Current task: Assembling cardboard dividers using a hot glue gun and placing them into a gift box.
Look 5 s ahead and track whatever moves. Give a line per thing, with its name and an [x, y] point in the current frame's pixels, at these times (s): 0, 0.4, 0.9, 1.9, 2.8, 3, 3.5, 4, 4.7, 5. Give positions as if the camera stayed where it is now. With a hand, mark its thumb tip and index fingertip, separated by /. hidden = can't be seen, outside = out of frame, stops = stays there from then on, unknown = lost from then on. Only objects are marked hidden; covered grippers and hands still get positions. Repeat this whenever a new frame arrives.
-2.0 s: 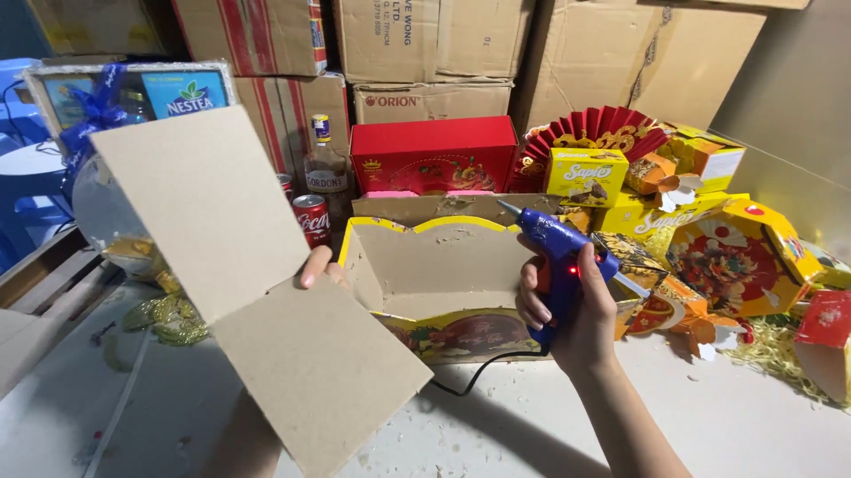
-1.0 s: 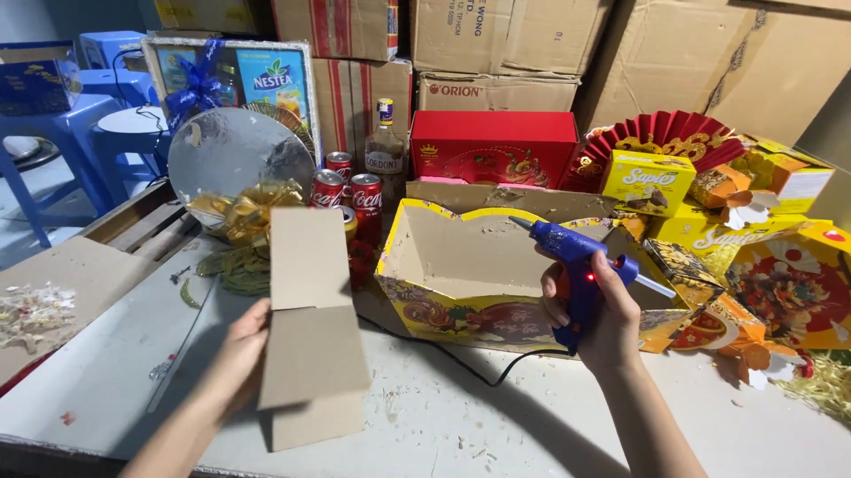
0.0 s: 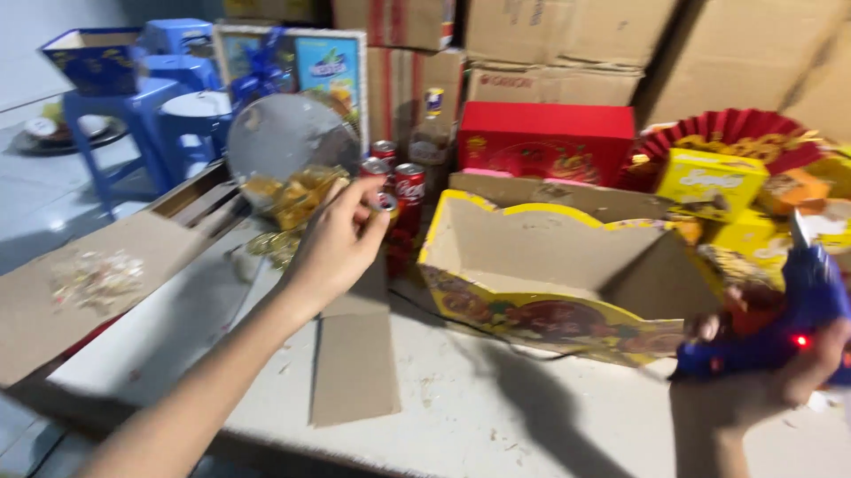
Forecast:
blue hot glue gun: [806, 313] [765, 440] [727, 430] [718, 411] [708, 418] [697, 425] [576, 409] [574, 412] [592, 422] [600, 435]
long cardboard sheet: [558, 197] [558, 197] [557, 196] [284, 97] [186, 362] [251, 362] stops
left hand: [383, 214]/[384, 183] [570, 218]/[565, 192] [550, 194]/[555, 191] [231, 129]/[228, 107] [313, 345]/[295, 342] [370, 331]/[371, 321] [577, 414]/[591, 400] [591, 429]/[585, 417] [618, 452]/[621, 447] [627, 467]/[621, 471]
right hand: [838, 334]/[763, 287] [726, 443]/[720, 407] [706, 438]/[684, 407] [744, 449]/[721, 412] [702, 437]/[671, 411] [709, 452]/[659, 403] [608, 459]/[636, 393] outside/[657, 473] outside outside

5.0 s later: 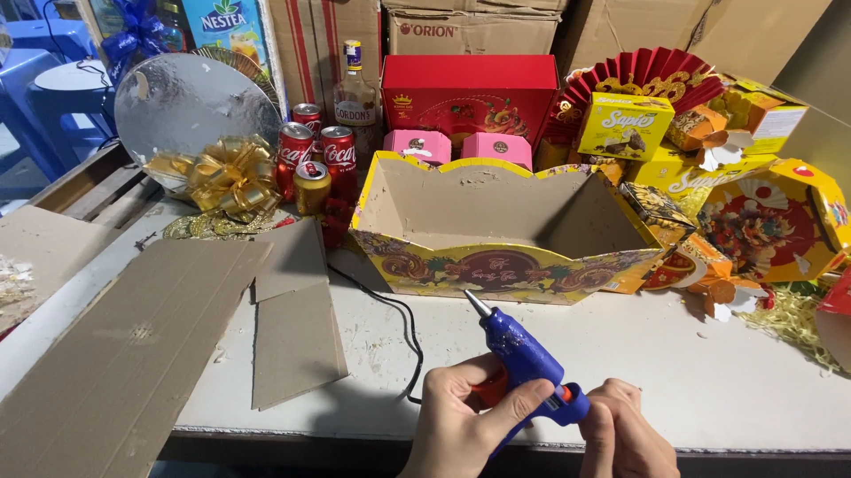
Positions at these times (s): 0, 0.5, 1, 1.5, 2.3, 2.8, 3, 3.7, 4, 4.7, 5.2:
blue hot glue gun: [524, 361] [513, 341] [521, 349] [537, 359] [586, 391] [527, 343] [520, 340] [515, 340] [510, 344] [522, 351] [511, 336]
left hand: [547, 384]/[544, 390] [534, 360]/[532, 368] [545, 377]/[536, 389] [560, 387]/[514, 410] [606, 416]/[586, 401] [544, 359]/[549, 360] [537, 353]/[542, 359] [532, 356]/[537, 365] [530, 363]/[531, 376] [542, 373]/[538, 384] [530, 348]/[535, 359]
right hand: [595, 394]/[571, 426] [578, 398]/[586, 402] [585, 408]/[583, 446] [586, 404]/[613, 450] [606, 428]/[611, 446] [589, 417]/[580, 444] [591, 426]/[581, 458] [580, 415]/[581, 430] [570, 410]/[573, 423] [577, 408]/[558, 429] [566, 396]/[586, 377]

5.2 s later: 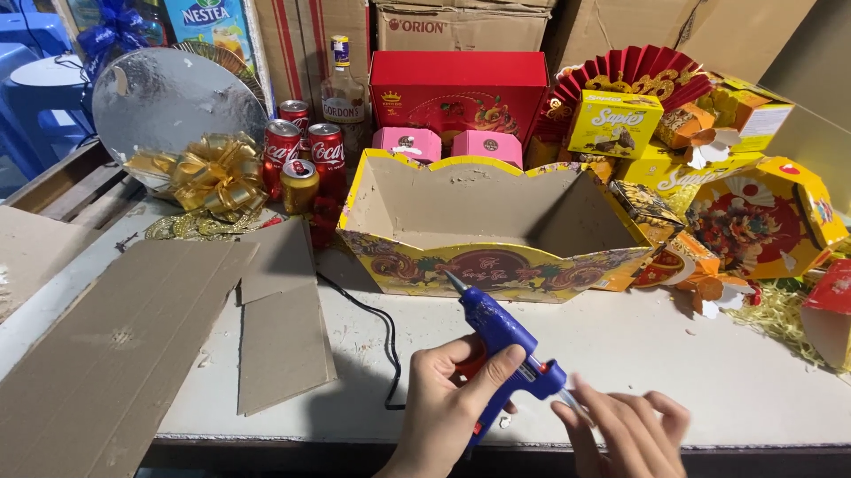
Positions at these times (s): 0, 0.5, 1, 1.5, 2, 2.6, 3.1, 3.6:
blue hot glue gun: [500, 337] [499, 339] [506, 348] [487, 326] [502, 332] [507, 322] [576, 307] [493, 235]
long cardboard sheet: [121, 347] [121, 347] [121, 347] [121, 347] [121, 347] [121, 347] [121, 347] [87, 360]
left hand: [519, 349]/[524, 360] [523, 358]/[519, 369] [527, 369]/[523, 380] [508, 342]/[510, 353] [523, 352]/[505, 379] [528, 339]/[527, 345] [347, 336]/[386, 310] [303, 298]/[232, 270]
right hand: [556, 397]/[576, 377] [561, 391]/[562, 389] [569, 403]/[582, 435] [551, 382]/[562, 372] [560, 382]/[551, 410] [590, 379]/[544, 361] [583, 326]/[538, 289] [482, 243]/[452, 235]

